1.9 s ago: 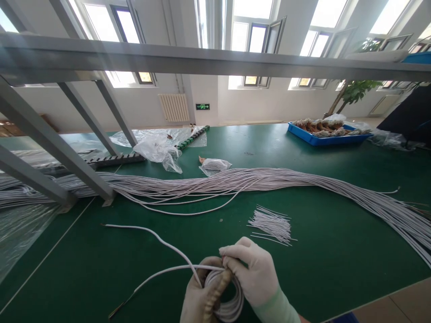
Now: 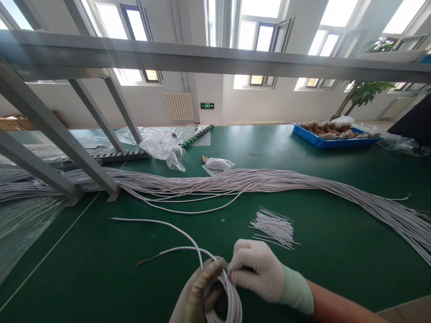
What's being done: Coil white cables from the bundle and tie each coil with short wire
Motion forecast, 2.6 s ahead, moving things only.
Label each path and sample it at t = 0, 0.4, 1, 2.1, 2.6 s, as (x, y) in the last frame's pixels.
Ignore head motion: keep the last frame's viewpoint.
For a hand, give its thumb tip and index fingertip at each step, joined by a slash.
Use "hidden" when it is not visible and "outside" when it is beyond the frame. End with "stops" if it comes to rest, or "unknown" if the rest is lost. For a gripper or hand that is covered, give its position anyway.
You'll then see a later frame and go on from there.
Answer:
white cable: (228, 296) (226, 294) (220, 292) stops
right hand: (228, 277)/(234, 279) (232, 273)/(239, 281) (231, 250)/(229, 250) (227, 266)/(235, 277) (231, 276)/(224, 267)

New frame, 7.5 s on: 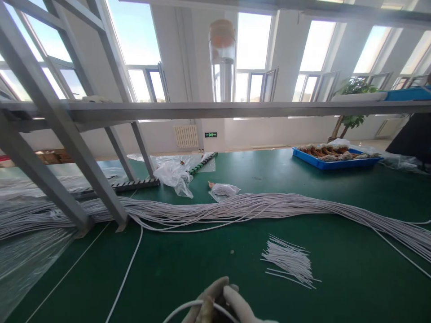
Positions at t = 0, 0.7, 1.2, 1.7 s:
white cable: hidden hidden (222, 308) (224, 320)

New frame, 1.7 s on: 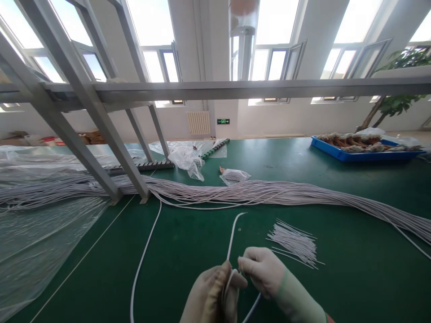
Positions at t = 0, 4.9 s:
white cable: (230, 278) (207, 274)
right hand: (234, 257)/(245, 271) (221, 246)/(229, 256)

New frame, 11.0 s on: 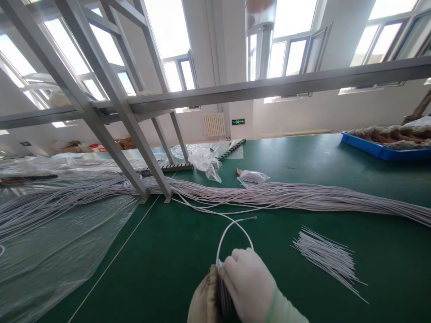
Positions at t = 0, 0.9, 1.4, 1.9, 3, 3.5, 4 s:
white cable: (222, 285) (226, 283) (240, 282) (246, 284) (236, 282) (255, 297) (247, 287)
right hand: (224, 272)/(225, 279) (239, 278)/(230, 269) (255, 276)/(244, 263) (261, 281)/(252, 262) (276, 266)/(266, 274) (252, 264)/(248, 269) (250, 276)/(241, 265)

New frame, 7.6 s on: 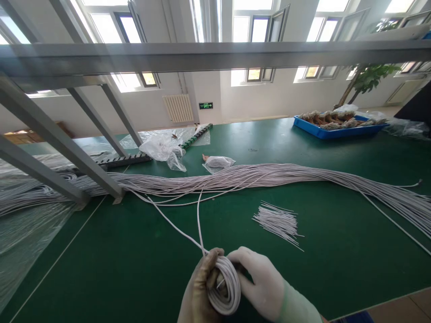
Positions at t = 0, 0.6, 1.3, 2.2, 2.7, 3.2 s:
white cable: hidden (226, 278) (221, 290) (225, 287) (223, 290) (224, 292)
short white tie wire: (221, 283) (233, 243) (232, 248) (225, 255) (222, 256) (227, 264)
right hand: (232, 271)/(224, 270) (221, 278)/(220, 245) (226, 270)/(221, 252) (231, 257)/(222, 251) (227, 249)/(219, 260) (230, 268)/(228, 268)

